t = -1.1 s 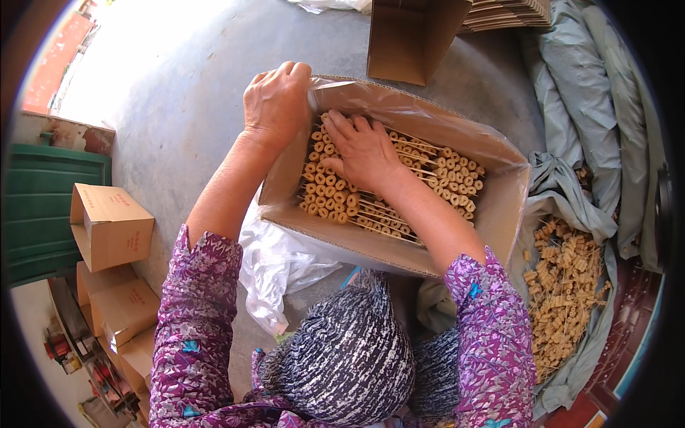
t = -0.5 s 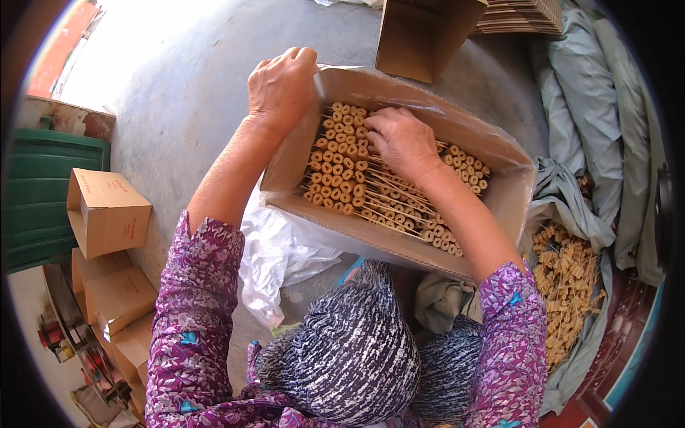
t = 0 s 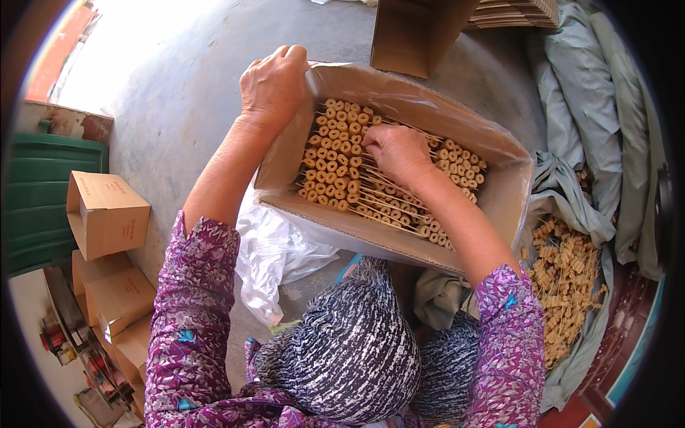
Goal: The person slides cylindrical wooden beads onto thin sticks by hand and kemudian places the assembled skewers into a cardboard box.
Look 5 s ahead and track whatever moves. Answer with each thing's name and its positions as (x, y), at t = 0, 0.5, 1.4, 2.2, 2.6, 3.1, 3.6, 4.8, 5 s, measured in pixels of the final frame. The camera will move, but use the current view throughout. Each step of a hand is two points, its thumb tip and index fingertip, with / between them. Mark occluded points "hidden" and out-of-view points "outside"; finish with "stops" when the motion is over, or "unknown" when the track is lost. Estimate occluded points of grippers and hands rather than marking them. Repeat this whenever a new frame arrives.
wooden bead skewer: hidden hidden hidden (485, 357) (481, 319) (480, 283) (472, 281) (488, 277) (488, 273)
wooden bead skewer: hidden hidden hidden hidden (485, 362) (485, 362) (489, 342) (480, 298) (493, 295)
left hand: (300, 62)/(296, 66) (302, 61)/(289, 65) (283, 64)/(280, 69) (494, 333)/(503, 337) (481, 327)/(487, 314) (487, 279)/(486, 274) (479, 276)/(479, 271) (495, 279)/(494, 273) (496, 256)/(495, 262)
right hand: (371, 147)/(369, 143) (367, 153)/(363, 153) (474, 354)/(475, 349) (485, 364)/(493, 358) (475, 326)/(482, 320) (488, 373)/(492, 367) (505, 348)/(506, 346) (472, 311)/(454, 317) (485, 308)/(467, 313)

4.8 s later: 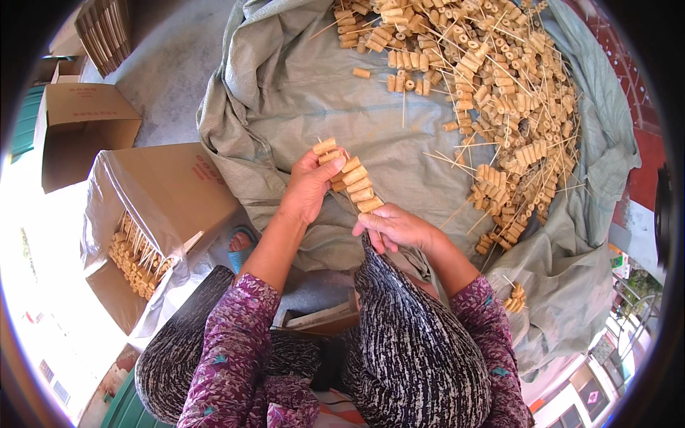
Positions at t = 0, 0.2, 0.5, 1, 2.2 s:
wooden bead skewer: (332, 164) (329, 158) (339, 164) (301, 157) (334, 170)
wooden bead skewer: (360, 185) (366, 166) (347, 172) (289, 158) (326, 173)
wooden bead skewer: (490, 175) (490, 175) (490, 175) (490, 175) (319, 167)
left hand: (339, 156)/(340, 147) (306, 139)/(327, 137) (330, 150)/(341, 142) (281, 141)/(297, 129) (320, 152)/(330, 145)
right hand: (359, 214)/(357, 233) (363, 199)/(355, 223) (340, 198)/(340, 221) (427, 170)/(428, 164) (384, 204)/(376, 188)

